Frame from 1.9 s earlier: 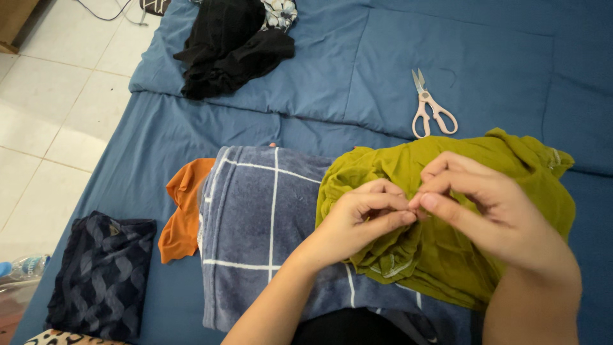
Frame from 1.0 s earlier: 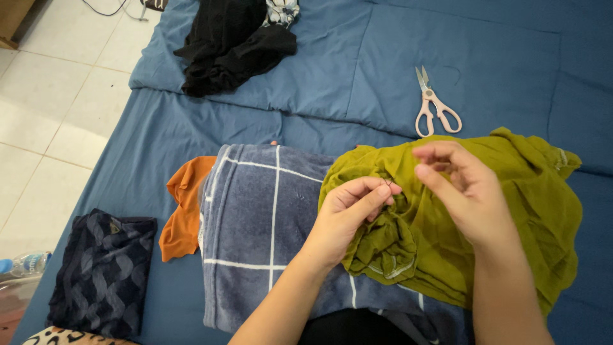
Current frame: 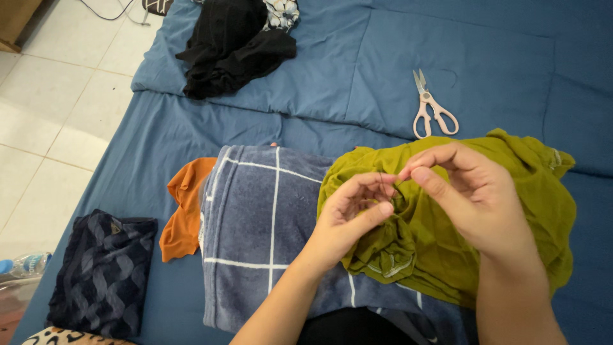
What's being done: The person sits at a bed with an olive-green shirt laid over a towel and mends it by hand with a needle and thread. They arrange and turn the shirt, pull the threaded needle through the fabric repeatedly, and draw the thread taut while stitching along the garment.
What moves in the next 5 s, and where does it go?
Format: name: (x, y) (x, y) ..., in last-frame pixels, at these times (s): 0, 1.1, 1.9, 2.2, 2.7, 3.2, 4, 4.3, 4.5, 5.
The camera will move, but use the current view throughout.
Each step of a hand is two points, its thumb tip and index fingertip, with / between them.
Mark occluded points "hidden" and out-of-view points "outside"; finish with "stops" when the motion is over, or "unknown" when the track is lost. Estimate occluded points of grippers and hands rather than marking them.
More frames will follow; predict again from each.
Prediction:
sewing needle with dark thread: (403, 174) (497, 101) (457, 52) (461, 58) (471, 55) (471, 55) (477, 56) (469, 58) (473, 57) (530, 55)
left hand: (390, 209)/(391, 180) (384, 229)/(376, 193) (388, 237)/(388, 200) (389, 235)/(392, 198) (398, 245)/(405, 206) (400, 255)/(410, 218) (402, 254)/(409, 224) (408, 271)/(421, 234) (409, 271)/(423, 237) (374, 213)/(373, 214)
right hand: (420, 175)/(416, 169) (519, 92)/(519, 98) (456, 55)/(456, 57) (462, 57)/(460, 62) (471, 53)/(469, 59) (471, 53)/(470, 59) (478, 54)/(475, 58) (469, 57)/(468, 62) (474, 56)/(473, 59) (533, 55)/(523, 58)

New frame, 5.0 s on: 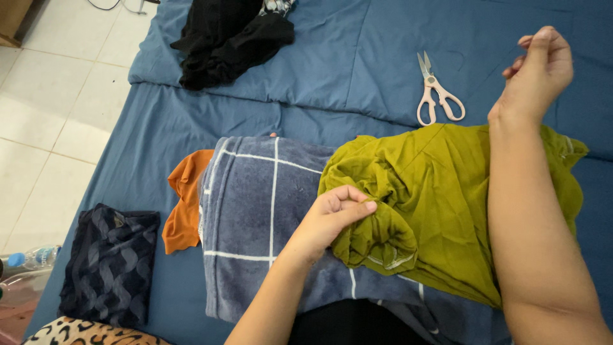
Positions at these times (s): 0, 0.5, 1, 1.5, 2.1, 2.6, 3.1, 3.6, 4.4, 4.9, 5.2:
sewing needle with dark thread: (542, 31) (530, 34) (562, 29) (475, 111) (379, 202) (373, 203) (372, 204) (374, 207) (377, 203) (372, 204) (372, 201)
left hand: (368, 205)/(368, 206) (356, 195)/(359, 198) (350, 191)/(356, 193) (353, 190)/(359, 189) (364, 191)/(369, 188) (365, 200)/(366, 191) (367, 201)/(365, 190) (368, 205)/(366, 196) (368, 209)/(370, 199) (364, 209)/(364, 202) (366, 201)/(364, 197)
right hand: (546, 30)/(534, 34) (532, 33)/(523, 38) (567, 39)/(555, 43) (509, 158)/(505, 144) (384, 212)/(386, 201) (377, 213)/(379, 205) (375, 213)/(377, 205) (379, 217)/(379, 208) (381, 215)/(381, 207) (379, 210)/(398, 198) (378, 211)/(393, 186)

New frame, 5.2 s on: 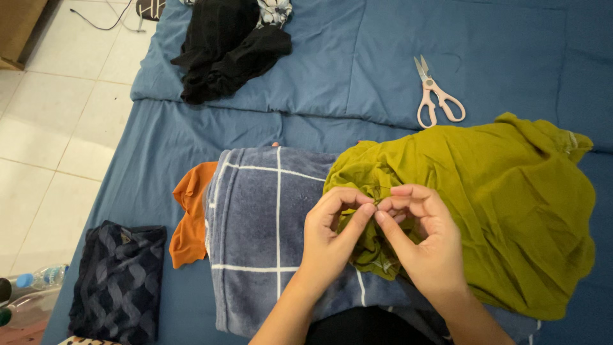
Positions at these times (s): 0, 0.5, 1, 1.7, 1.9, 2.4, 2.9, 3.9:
sewing needle with dark thread: (374, 208) (374, 208) (373, 197) (333, 174) (328, 172) (364, 191) (389, 210) (374, 195)
left hand: (369, 208)/(366, 204) (369, 208)/(367, 205) (368, 199)/(369, 195) (328, 178)/(337, 176) (321, 175)/(331, 175) (354, 196)/(361, 190) (375, 219)/(382, 212) (362, 201)/(372, 197)
right hand: (382, 218)/(394, 192) (380, 216)/(394, 187) (377, 206)/(391, 182) (394, 262)/(383, 252) (408, 265)/(399, 262) (444, 219)/(438, 218) (413, 182)/(410, 177) (385, 199)/(384, 194)

